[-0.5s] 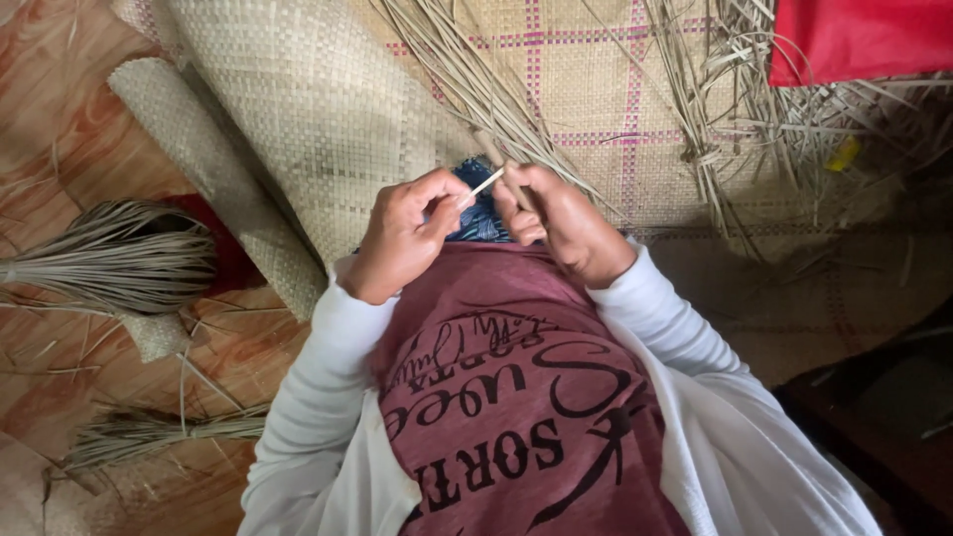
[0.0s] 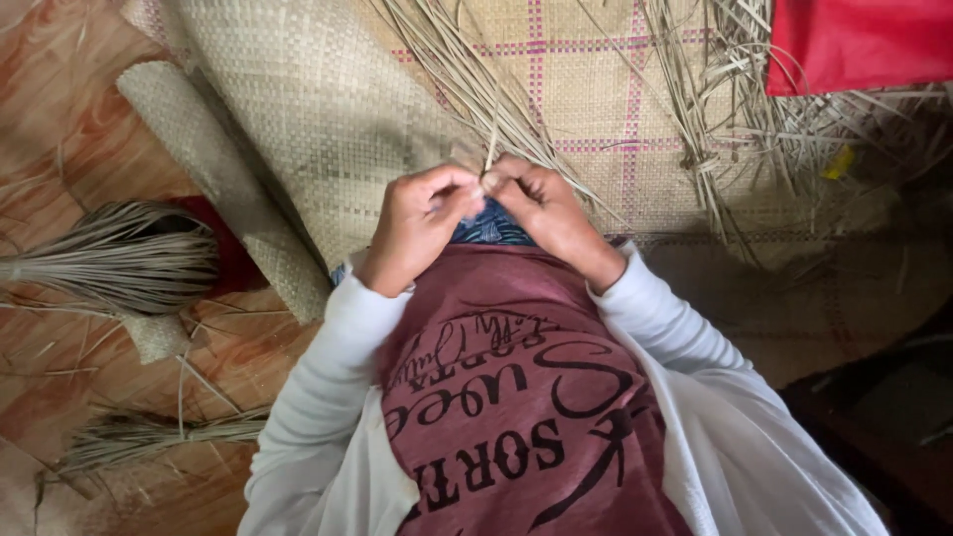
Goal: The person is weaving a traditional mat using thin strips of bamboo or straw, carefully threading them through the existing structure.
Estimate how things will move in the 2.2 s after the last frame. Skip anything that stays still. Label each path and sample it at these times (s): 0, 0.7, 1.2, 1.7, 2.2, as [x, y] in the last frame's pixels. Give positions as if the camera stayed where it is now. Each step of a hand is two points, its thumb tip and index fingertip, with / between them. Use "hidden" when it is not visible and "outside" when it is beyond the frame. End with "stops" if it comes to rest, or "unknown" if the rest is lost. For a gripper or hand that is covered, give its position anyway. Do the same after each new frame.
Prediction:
thin pale straw strip: [490, 155] [455, 131] [452, 161] [430, 188] [451, 226]
flat bamboo scraper stick: [513, 169] [506, 151] [496, 181] [535, 133] [533, 174]
left hand: [475, 191]/[482, 190] [448, 119]/[447, 107] [424, 100]/[423, 89] [443, 100]/[453, 94] [493, 157]/[500, 154]
right hand: [488, 181]/[490, 198] [468, 160]/[467, 173] [464, 205]/[475, 219] [539, 123]/[514, 146] [519, 158]/[511, 180]

